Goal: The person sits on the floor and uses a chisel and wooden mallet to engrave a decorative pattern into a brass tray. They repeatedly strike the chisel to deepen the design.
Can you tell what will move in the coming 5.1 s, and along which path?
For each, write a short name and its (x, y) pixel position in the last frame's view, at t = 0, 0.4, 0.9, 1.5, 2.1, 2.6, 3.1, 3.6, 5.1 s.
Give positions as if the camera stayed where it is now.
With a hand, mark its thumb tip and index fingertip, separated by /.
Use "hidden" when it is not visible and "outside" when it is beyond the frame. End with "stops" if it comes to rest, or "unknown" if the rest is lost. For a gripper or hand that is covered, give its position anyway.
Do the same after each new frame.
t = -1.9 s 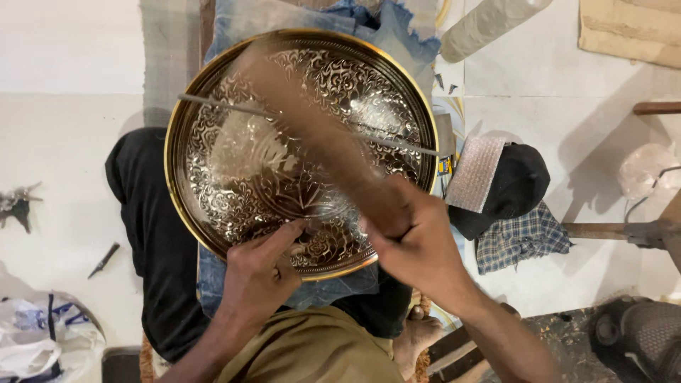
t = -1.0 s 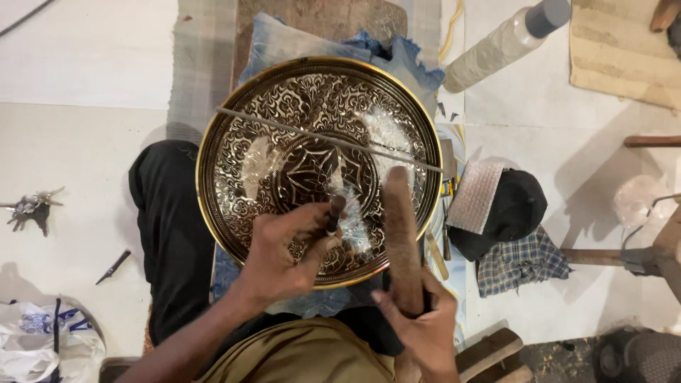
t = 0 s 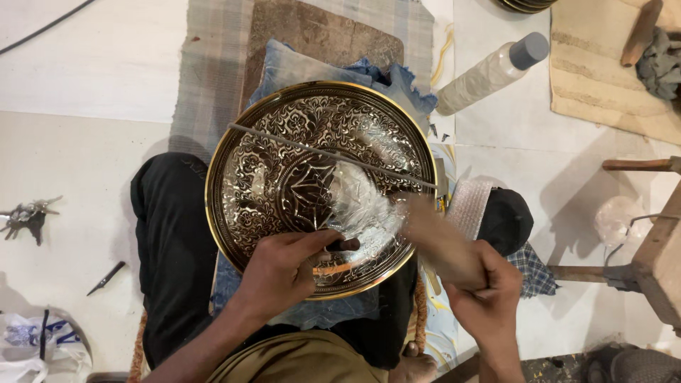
wooden mallet stick: (445, 245) (401, 255) (391, 265) (339, 241) (397, 275) (463, 287) (370, 240) (378, 214) (418, 260)
metal engraving chisel: (342, 245) hidden hidden hidden hidden (361, 245) hidden hidden (334, 236)
left hand: (305, 261)/(335, 231) (310, 258)/(339, 235) (329, 267)/(334, 227) (310, 258)/(319, 246) (322, 270)/(339, 239) (321, 242)/(359, 231) (312, 250)/(323, 238) (310, 252)/(324, 237) (324, 248)/(335, 225)
right hand: (440, 265)/(455, 267) (453, 286)/(455, 260) (456, 287)/(450, 256) (436, 259)/(424, 225) (443, 294)/(446, 264) (445, 291)/(458, 279) (453, 266)/(447, 235) (425, 248)/(428, 220) (433, 267)/(438, 238)

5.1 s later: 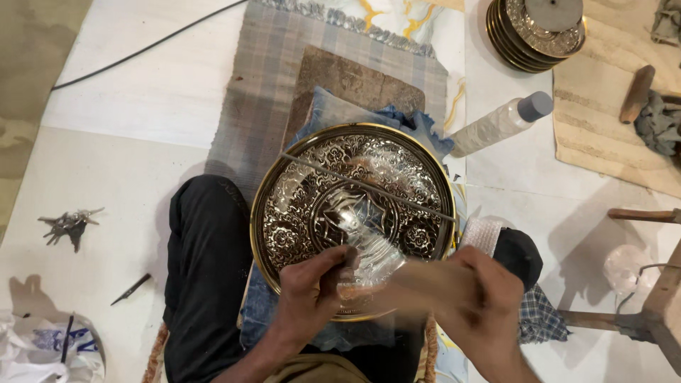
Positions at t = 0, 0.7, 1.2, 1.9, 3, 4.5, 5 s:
wooden mallet stick: (428, 287) (376, 262) (382, 264) (386, 274) (429, 279) (371, 302) (378, 314)
metal engraving chisel: (347, 259) hidden hidden hidden (361, 266) (354, 269) (351, 269)
left hand: (336, 270)/(349, 248) (310, 285)/(315, 274) (323, 271)/(336, 264) (332, 278)/(349, 268) (322, 271)/(360, 255) (333, 274)/(354, 258) (336, 279)/(350, 259)
right hand: (442, 295)/(448, 266) (427, 293)/(429, 264) (446, 301)/(449, 270) (435, 310)/(439, 286) (434, 309)/(439, 287) (408, 316)/(418, 293) (408, 321)/(416, 299)

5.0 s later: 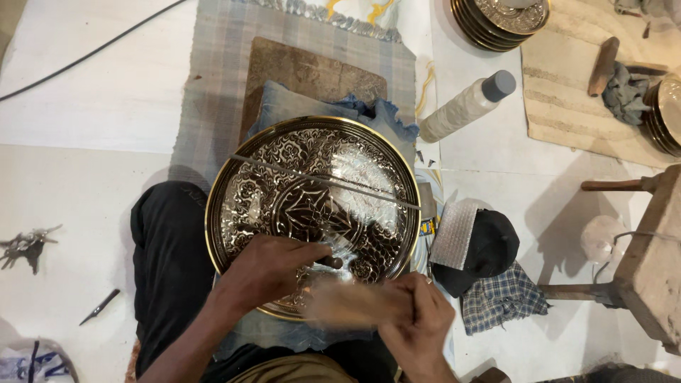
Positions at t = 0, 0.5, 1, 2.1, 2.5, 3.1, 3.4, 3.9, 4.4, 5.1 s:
wooden mallet stick: (360, 304) (434, 320) (378, 289) (375, 305) (361, 284) (355, 284) (346, 282) (398, 287) (384, 284) (467, 308)
left hand: (316, 274)/(329, 252) (293, 266)/(322, 251) (287, 266)/(314, 253) (291, 257)/(318, 253) (304, 268)/(318, 241) (309, 280)/(318, 255) (308, 275)/(320, 260) (295, 275)/(322, 248) (303, 265)/(336, 247) (298, 262)/(330, 250)
right hand: (390, 309)/(396, 287) (400, 303)/(414, 290) (394, 306)/(399, 280) (398, 314)/(400, 288) (398, 300)/(403, 276) (387, 303)/(393, 280) (394, 310)/(397, 284) (410, 308)/(418, 280) (411, 315)/(419, 283) (408, 310)/(415, 286)

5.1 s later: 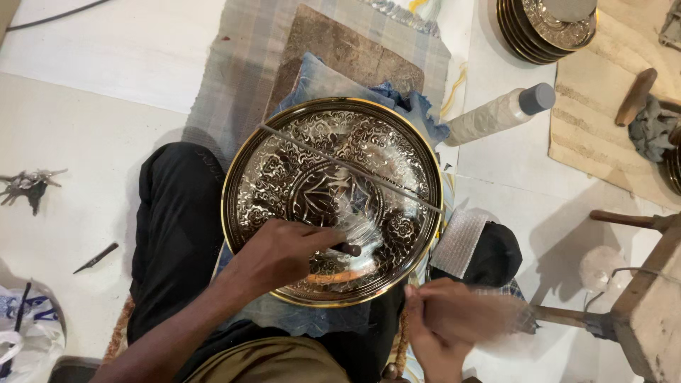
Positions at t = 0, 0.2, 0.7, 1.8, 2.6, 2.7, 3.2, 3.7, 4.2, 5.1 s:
wooden mallet stick: (470, 316) (406, 308) (358, 275) (415, 300) (373, 268) (388, 277) (370, 280) (361, 284) (364, 267) (371, 281)
metal engraving chisel: (346, 249) (347, 254) hidden hidden (324, 277) (332, 270) (324, 272) hidden hidden hidden
left hand: (304, 243)/(338, 236) (311, 240)/(339, 241) (314, 260)/(332, 242) (311, 268)/(339, 244) (321, 286)/(343, 265) (322, 277)/(342, 261) (301, 279)/(334, 267) (294, 283)/(322, 274) (295, 258)/(313, 251) (305, 254)/(338, 246)
right hand: (410, 308)/(420, 286) (406, 315)/(417, 288) (392, 312)/(403, 287) (395, 290)/(411, 279) (384, 309)/(396, 278) (391, 305)/(403, 281) (387, 313)/(399, 287) (391, 325)/(402, 293) (395, 314)/(405, 285) (384, 319)/(393, 292)

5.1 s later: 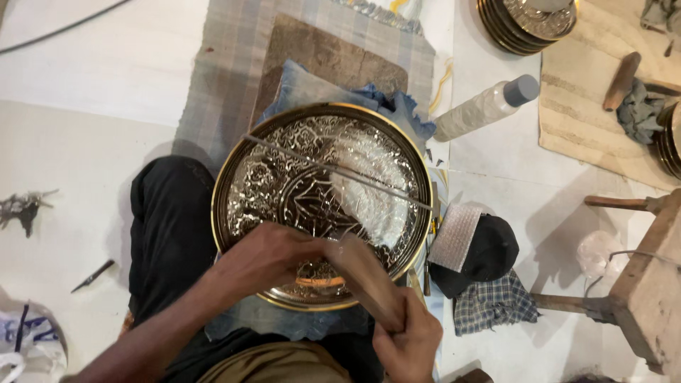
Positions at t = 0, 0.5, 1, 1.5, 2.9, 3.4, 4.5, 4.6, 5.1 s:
wooden mallet stick: (367, 282) (375, 291) (358, 287) (379, 311) (352, 280) (390, 294) (385, 299) (357, 279) (374, 285)
metal engraving chisel: hidden (326, 259) (330, 261) (334, 262) hidden (342, 252) (343, 257) (341, 255) (332, 245)
left hand: (300, 260)/(332, 250) (293, 260)/(334, 249) (297, 259)/(321, 257) (290, 255)/(326, 251) (301, 262)/(312, 261) (298, 250)/(334, 247) (300, 252)/(337, 249) (316, 259)/(325, 258) (317, 261)/(339, 258)
right hand: (382, 319)/(390, 292) (383, 309)/(394, 286) (378, 318)/(390, 290) (384, 323)/(396, 300) (386, 313)/(395, 297) (391, 293)/(411, 273) (393, 321)/(403, 294) (391, 324)/(402, 298) (401, 324)/(411, 295)

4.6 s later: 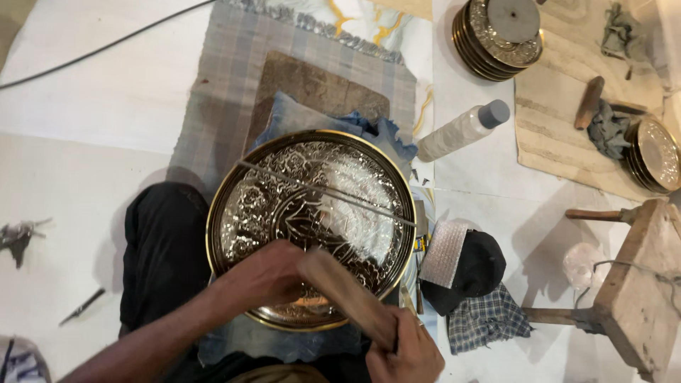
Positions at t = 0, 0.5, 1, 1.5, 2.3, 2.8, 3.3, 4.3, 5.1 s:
wooden mallet stick: (349, 299) (366, 305) (361, 282) (354, 279) (355, 286) (351, 293) (375, 306) (398, 317) (355, 291)
metal engraving chisel: (332, 276) (323, 266) (311, 253) hidden hidden hidden hidden (336, 286) hidden
left hand: (308, 281)/(316, 279) (309, 283)/(330, 279) (313, 270)/(312, 247) (312, 278)/(313, 280) (325, 285)/(323, 285) (319, 293)/(323, 288) (310, 293)/(328, 276) (324, 284)/(341, 273) (304, 287)/(334, 276)
right hand: (384, 344)/(393, 317) (394, 344)/(402, 314) (377, 316)/(384, 297) (398, 302)/(396, 271) (397, 308)/(394, 276) (407, 328)/(402, 294) (399, 340)/(402, 308) (390, 346)/(401, 324) (388, 334)/(397, 305)

